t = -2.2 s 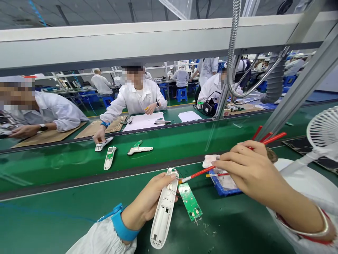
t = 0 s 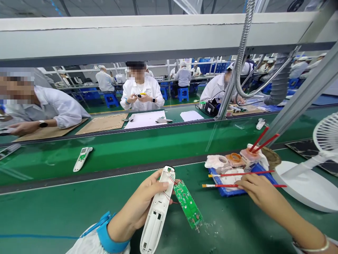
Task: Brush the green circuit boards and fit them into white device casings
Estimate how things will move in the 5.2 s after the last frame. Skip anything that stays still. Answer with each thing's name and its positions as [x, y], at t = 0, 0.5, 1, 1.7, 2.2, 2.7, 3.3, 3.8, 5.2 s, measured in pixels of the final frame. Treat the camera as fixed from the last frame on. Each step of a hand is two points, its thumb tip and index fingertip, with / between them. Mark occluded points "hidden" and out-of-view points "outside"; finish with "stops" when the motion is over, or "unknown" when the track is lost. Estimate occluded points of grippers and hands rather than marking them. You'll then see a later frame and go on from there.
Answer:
white device casing: [158, 210] [170, 201] [181, 189] [183, 183] [179, 197] [181, 197] [180, 197] [191, 197] [192, 201]
green circuit board: [188, 205] [195, 198] [205, 209] [194, 197] [190, 194] [191, 191] [192, 190] [194, 189] [191, 191]
left hand: [172, 183]/[173, 174] [177, 183]/[171, 163] [181, 186]/[182, 165] [182, 189]/[196, 186] [184, 187]/[194, 177] [187, 182]/[195, 180] [189, 187]/[197, 180] [192, 181]/[182, 164] [196, 181]/[186, 166]
right hand: [242, 184]/[237, 186] [233, 186]/[225, 178] [210, 208]/[194, 199] [191, 192]/[192, 189] [186, 187]/[192, 187] [187, 190]/[190, 185] [189, 188]/[194, 169] [191, 187]/[192, 170] [189, 190]/[198, 172]

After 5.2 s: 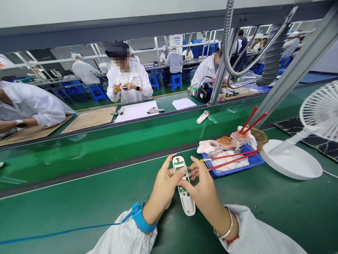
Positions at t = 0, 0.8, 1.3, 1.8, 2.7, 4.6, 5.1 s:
red-handled brush: [230, 162] [230, 162] [231, 161] [227, 161] [293, 156] [267, 191] [271, 175]
white device casing: [184, 186] [185, 184] [166, 134] [36, 153] stops
green circuit board: [182, 177] [182, 177] [157, 137] hidden hidden hidden hidden
white device casing: [203, 117] [203, 117] [203, 117] [203, 117] [177, 145] [166, 192] [165, 191]
green circuit board: [212, 119] [212, 119] [212, 119] [212, 119] [192, 138] [194, 186] [192, 194]
left hand: [185, 167]/[177, 154] [187, 168]/[173, 159] [158, 129]/[155, 125] [174, 116]/[172, 113] [181, 136]/[179, 129] [177, 171]/[178, 151] [177, 176]/[177, 154]
right hand: [180, 177]/[189, 159] [182, 179]/[179, 181] [227, 160]/[223, 163] [232, 156]/[242, 170] [277, 153]/[274, 152] [297, 194]/[287, 192] [278, 166]/[273, 176]

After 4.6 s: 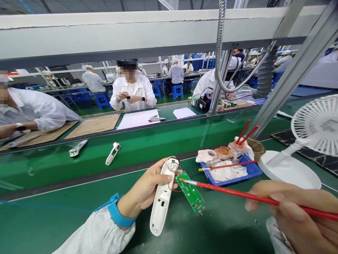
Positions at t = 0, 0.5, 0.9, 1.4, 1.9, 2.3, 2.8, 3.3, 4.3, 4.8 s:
red-handled brush: [256, 198] [260, 183] [247, 174] [236, 173] stops
white device casing: [164, 197] [163, 196] [163, 199] [176, 199] [180, 184] [178, 177] [179, 176] [180, 194] [187, 193] [187, 191]
green circuit board: [190, 192] [188, 199] [189, 195] [200, 198] [201, 204] [193, 190] [189, 187] stops
left hand: [175, 178]/[177, 159] [175, 183]/[176, 162] [173, 179]/[175, 161] [184, 181]/[183, 162] [178, 188]/[189, 171] [175, 187]/[188, 176] [184, 183]/[192, 180] [186, 182]/[188, 166] [187, 181]/[188, 167] [186, 179]/[186, 164]
right hand: [282, 202]/[272, 198] [265, 175]/[262, 184] [241, 167]/[244, 178] [220, 177]/[215, 186] [205, 205]/[192, 204] [189, 193]/[185, 182] [186, 181]/[187, 184] [184, 181]/[188, 171] [185, 183]/[186, 169] [186, 183]/[187, 169]

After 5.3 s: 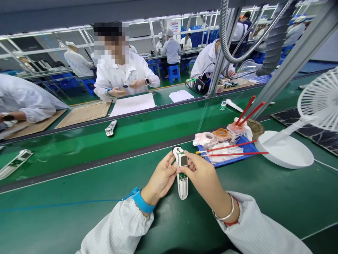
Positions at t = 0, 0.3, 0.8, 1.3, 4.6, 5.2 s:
red-handled brush: [233, 154] [233, 154] [233, 154] [233, 154] [257, 151] outside
white device casing: [181, 174] [182, 174] [182, 177] [180, 173] [72, 137] [72, 137]
green circuit board: [183, 168] [183, 169] [181, 172] [179, 167] [72, 134] [72, 134]
white device casing: [233, 106] [233, 106] [233, 106] [233, 106] hidden [161, 140]
green circuit board: [223, 105] [223, 105] [223, 105] [223, 105] hidden [174, 138]
left hand: [181, 162]/[180, 148] [179, 162]/[181, 150] [186, 161]/[186, 154] [182, 157]/[182, 150] unknown
right hand: [181, 165]/[183, 153] [180, 167]/[182, 155] [180, 171]/[180, 156] [182, 178]/[182, 156] [231, 156]/[235, 149] [268, 122]/[269, 120]

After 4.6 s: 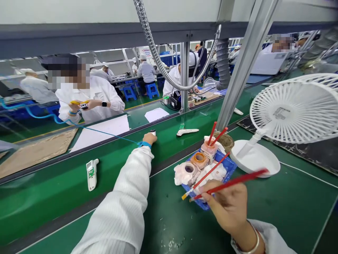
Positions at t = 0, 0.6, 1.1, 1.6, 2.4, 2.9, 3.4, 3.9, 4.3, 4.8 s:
red-handled brush: [228, 184] [290, 144] [232, 176] [278, 236] hidden [260, 251] [244, 189] [248, 195] [248, 215] outside
white device casing: hidden [117, 194] outside outside outside [117, 247] [150, 137] stops
green circuit board: hidden [133, 189] outside outside outside [135, 241] [152, 134] stops
white device casing: [187, 132] [187, 132] [187, 132] [187, 132] [187, 132] [187, 132] [187, 132] [108, 176] outside outside
green circuit board: [182, 127] [182, 127] [182, 127] [182, 127] [182, 127] [182, 127] [153, 144] [129, 157] [128, 188] outside
right hand: [205, 193]/[206, 186] [227, 156]/[227, 152] [208, 174]/[205, 176] [232, 206]/[231, 211] [209, 230]/outside [208, 210]/[213, 230] [216, 179]/[220, 190] [221, 180]/[227, 188] [204, 188]/[213, 193] [191, 218]/[200, 228]

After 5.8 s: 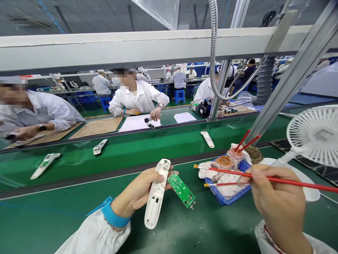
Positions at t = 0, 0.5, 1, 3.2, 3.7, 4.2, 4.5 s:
red-handled brush: [264, 178] [237, 184] [240, 178] hidden hidden [170, 188] [196, 203]
white device casing: [157, 194] [147, 203] [152, 177] hidden hidden [159, 202] hidden
green circuit board: [182, 190] [168, 191] [169, 167] hidden hidden [176, 181] [213, 199]
white device casing: [208, 139] [208, 139] [208, 139] outside outside outside outside
left hand: [166, 178]/[172, 168] [153, 184]/[156, 172] [155, 165]/[155, 157] unknown
right hand: [252, 172]/[261, 175] [237, 179]/[237, 183] [245, 172]/[245, 176] outside outside [331, 201]/[327, 193] [206, 236]/[201, 191]

